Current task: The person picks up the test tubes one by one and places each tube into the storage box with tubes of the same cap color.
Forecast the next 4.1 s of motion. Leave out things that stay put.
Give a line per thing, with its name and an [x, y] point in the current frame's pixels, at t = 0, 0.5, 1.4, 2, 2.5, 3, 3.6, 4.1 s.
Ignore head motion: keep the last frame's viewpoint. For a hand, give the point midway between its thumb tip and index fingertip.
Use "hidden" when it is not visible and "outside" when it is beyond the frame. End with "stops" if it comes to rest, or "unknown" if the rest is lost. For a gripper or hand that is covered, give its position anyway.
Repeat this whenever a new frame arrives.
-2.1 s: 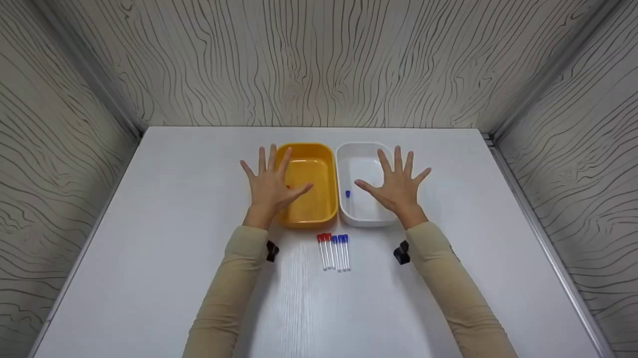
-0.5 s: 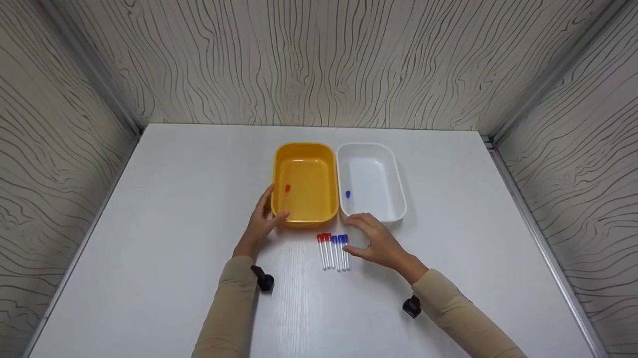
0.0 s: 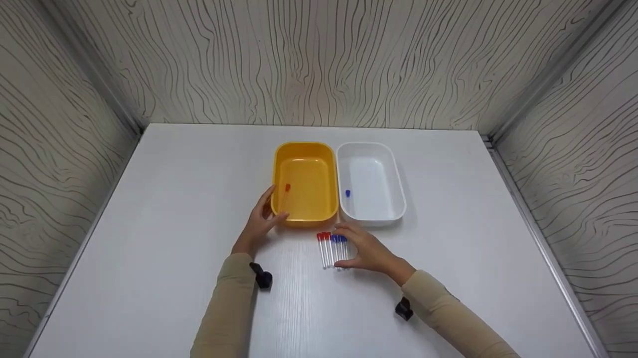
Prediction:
red-capped test tube: [330, 250] [330, 250] [329, 249] [330, 251] [326, 240] [318, 215] [308, 195] [300, 195]

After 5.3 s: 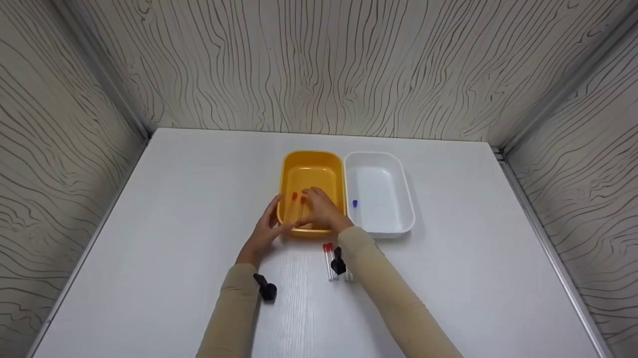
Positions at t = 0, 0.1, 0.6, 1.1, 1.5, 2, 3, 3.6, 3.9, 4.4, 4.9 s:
right hand: [305, 215] [304, 215] [312, 216] [328, 234] [339, 251] [346, 267] [338, 271] [338, 269] [338, 270] [339, 271] [339, 261]

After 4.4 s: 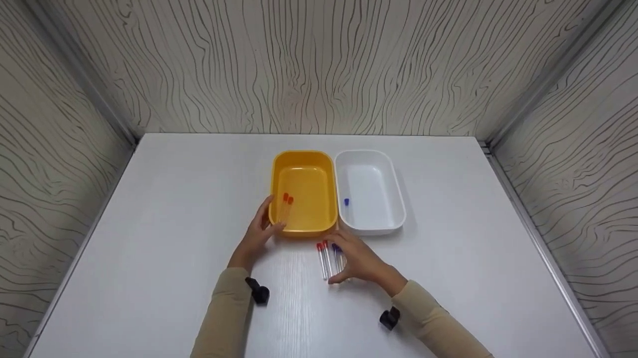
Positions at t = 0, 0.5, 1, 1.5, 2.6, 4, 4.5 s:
red-capped test tube: [328, 260] [328, 251] [320, 232] [311, 210] [297, 204] [298, 218] [298, 218]
right hand: [332, 269] [332, 260] [324, 240] [316, 218] [301, 211] [303, 214] [308, 223]

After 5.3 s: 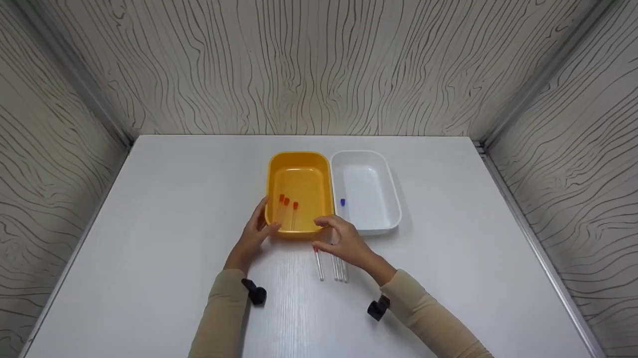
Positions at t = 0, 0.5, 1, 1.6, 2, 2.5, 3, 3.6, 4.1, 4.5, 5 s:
red-capped test tube: [319, 263] [319, 263] [319, 263] [319, 263] [319, 262] [318, 263] [318, 262] [315, 267] [313, 257] [310, 243] [306, 219]
right hand: [321, 242] [325, 252] [327, 262] [326, 269] [326, 271] [324, 271] [324, 272] [321, 274] [318, 265] [316, 252] [311, 227]

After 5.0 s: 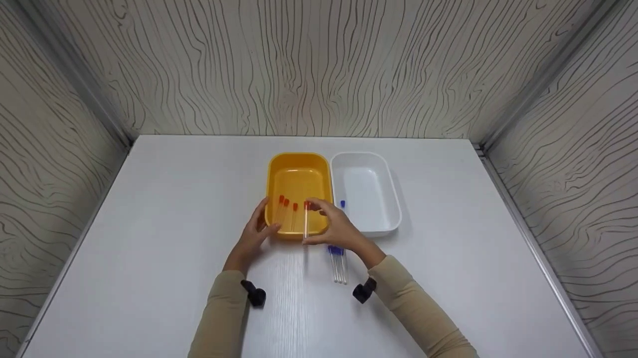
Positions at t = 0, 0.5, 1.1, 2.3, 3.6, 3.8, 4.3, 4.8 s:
red-capped test tube: [306, 221] [302, 208] [298, 203] [290, 212] [289, 220] stops
right hand: [311, 229] [307, 217] [302, 211] [296, 218] [306, 214] [315, 216] [340, 221] [377, 220]

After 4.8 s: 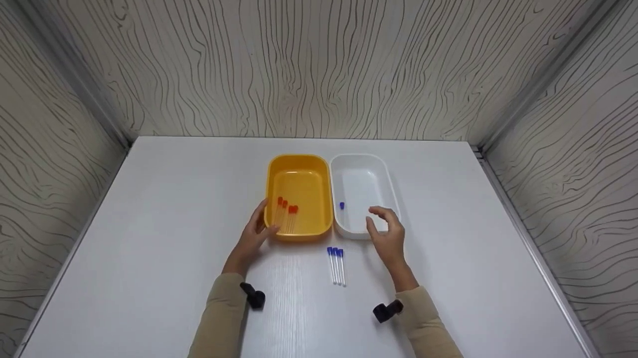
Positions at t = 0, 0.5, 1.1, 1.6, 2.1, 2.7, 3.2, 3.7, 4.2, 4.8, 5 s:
left hand: [281, 220] [281, 220] [281, 220] [279, 219] [275, 218] [270, 228] [296, 248] [322, 269] [337, 272] stops
right hand: [376, 222] [403, 222] [399, 225] stops

